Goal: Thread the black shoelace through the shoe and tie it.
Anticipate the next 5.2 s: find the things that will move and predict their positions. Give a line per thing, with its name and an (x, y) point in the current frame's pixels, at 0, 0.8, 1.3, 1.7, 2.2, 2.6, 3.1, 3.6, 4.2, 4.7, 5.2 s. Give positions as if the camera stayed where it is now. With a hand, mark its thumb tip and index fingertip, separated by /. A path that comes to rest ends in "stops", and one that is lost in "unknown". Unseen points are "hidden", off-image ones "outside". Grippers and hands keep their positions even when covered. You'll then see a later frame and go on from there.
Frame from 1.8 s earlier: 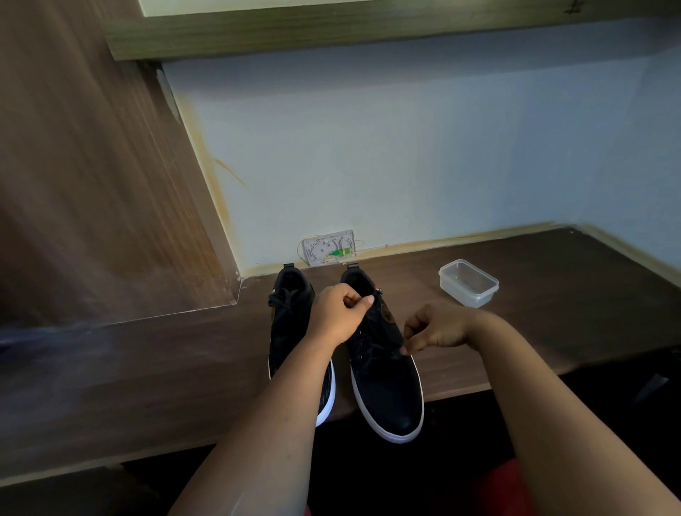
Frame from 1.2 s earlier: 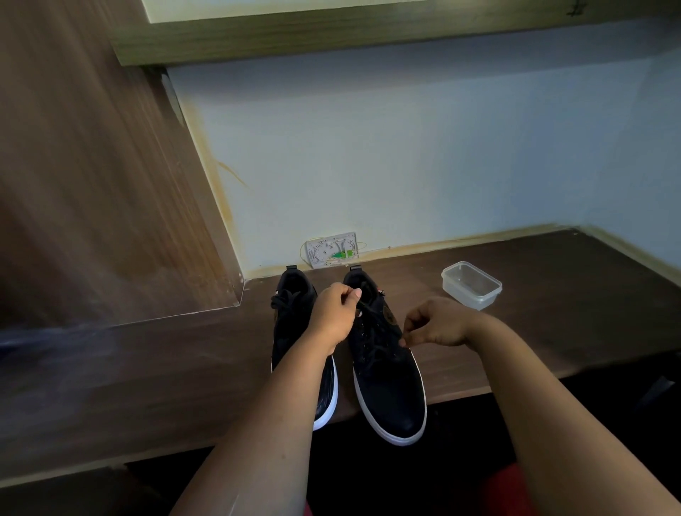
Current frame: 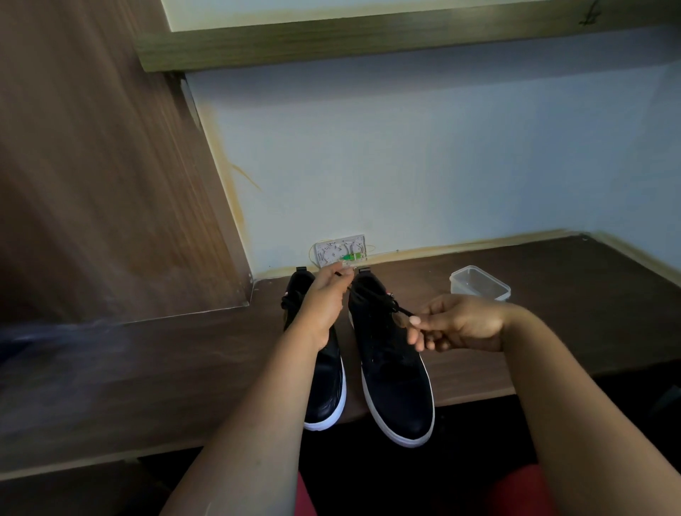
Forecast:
black shoelace: (383, 303) (382, 311) (383, 311) (381, 308) (380, 307) (381, 313) (374, 318) (376, 318) (386, 321) stops
left hand: (351, 270)/(348, 262) (373, 307)/(375, 305) (368, 312)/(377, 312) (371, 309)/(374, 308) (371, 308)/(374, 305) (370, 313)/(371, 314) (365, 312)/(372, 314) (367, 314)/(373, 315) (356, 310)/(364, 303) (358, 302)/(361, 294) (356, 309)/(365, 295)
right hand: (410, 321)/(408, 341) (391, 302)/(386, 294) (382, 298)/(392, 301) (384, 303)/(383, 300) (382, 305)/(386, 306) (386, 313)/(389, 308) (367, 319)/(376, 321) (377, 316)/(380, 323) (433, 336)/(443, 330) (411, 327)/(418, 331) (415, 333)/(415, 336)

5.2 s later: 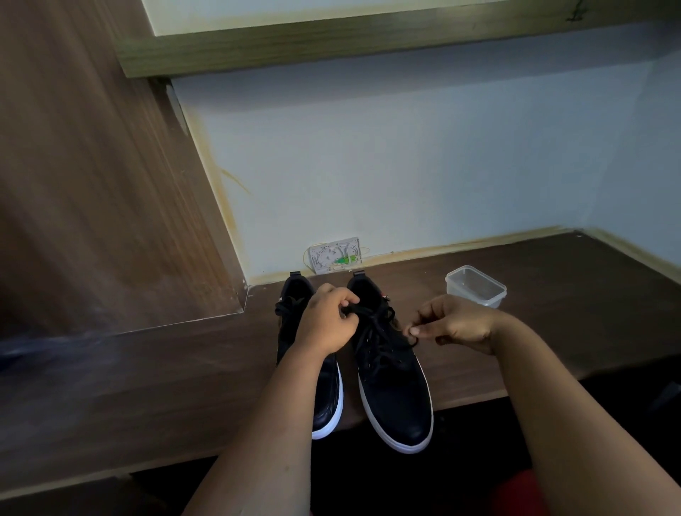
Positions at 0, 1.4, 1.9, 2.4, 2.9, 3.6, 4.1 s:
black shoelace: (380, 322) (369, 321) stops
left hand: (351, 313)/(360, 299) (363, 320)/(365, 315) (363, 308)/(366, 317) (343, 299)/(350, 304) (358, 307)/(355, 304) (366, 315)/(368, 315) (354, 311)/(362, 309)
right hand: (411, 337)/(411, 339) (371, 322)/(374, 304) (371, 323)/(372, 317) (369, 323)/(375, 316) (371, 323)/(372, 316) (375, 315)/(376, 317) (377, 319)/(377, 317)

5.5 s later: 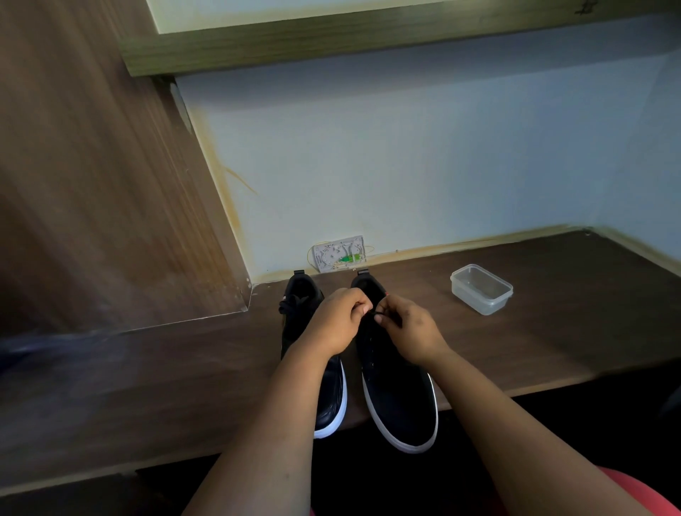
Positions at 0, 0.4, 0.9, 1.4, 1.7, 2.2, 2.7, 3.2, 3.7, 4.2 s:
left hand: (362, 305)/(368, 308) (353, 300)/(353, 299) (366, 310)/(373, 308) (360, 306)/(366, 302) (367, 311)/(372, 309) (368, 311)/(373, 308) (359, 308)/(366, 305) (354, 305)/(350, 300) (363, 310)/(372, 307) (362, 311)/(368, 314)

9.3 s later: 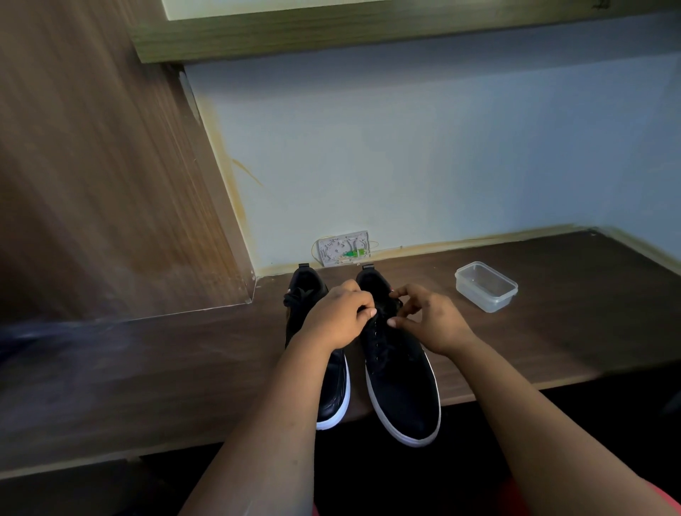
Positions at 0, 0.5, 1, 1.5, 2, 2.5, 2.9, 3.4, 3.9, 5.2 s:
black sneaker with white sole: (398, 361) (398, 361) (398, 361) (398, 361) (392, 362) (388, 343) (406, 324) (330, 307) (326, 336) outside
black sneaker with white sole: (310, 345) (310, 345) (310, 345) (310, 345) (317, 348) (337, 356) (362, 368) (364, 352) (381, 345) outside
black shoelace: (384, 312) (379, 314) (379, 314) (380, 315) (378, 315) (373, 308) (360, 310) (344, 312) (327, 314) outside
left hand: (373, 305)/(369, 311) (372, 304)/(370, 307) (372, 306)/(371, 308) (366, 303)/(366, 310) (342, 342)/(281, 314) (335, 370)/(321, 334) (318, 316)/(323, 268) (347, 325)/(326, 326) (345, 377)/(337, 370) outside
right hand: (389, 320)/(391, 298) (381, 317)/(387, 313) (383, 311)/(388, 308) (391, 314)/(393, 314) (359, 362)/(396, 299) (327, 359)/(390, 294) (362, 380)/(366, 301) (381, 329)/(359, 275) (368, 382)/(381, 370) outside

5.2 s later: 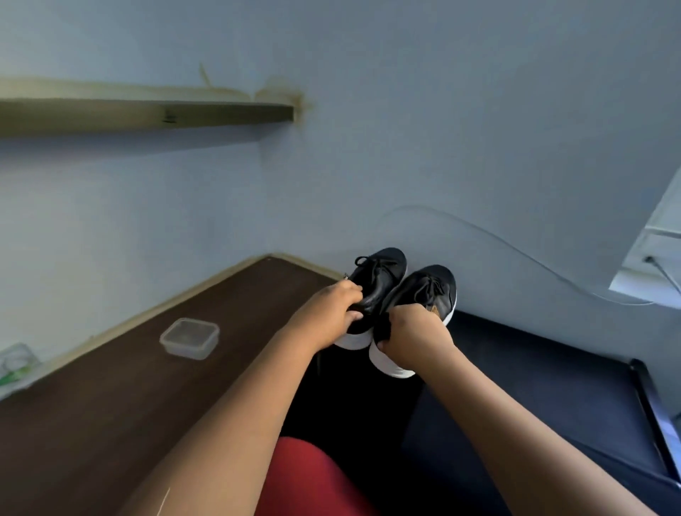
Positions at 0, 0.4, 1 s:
black sneaker with white sole: (371, 291) (379, 303) (384, 308)
black shoelace: (372, 266) (385, 282) (389, 285)
left hand: (359, 311)/(360, 297) (373, 323)/(370, 318) (375, 324)/(373, 322)
right hand: (384, 329)/(389, 333) (400, 340)/(403, 337) (410, 342)/(407, 340)

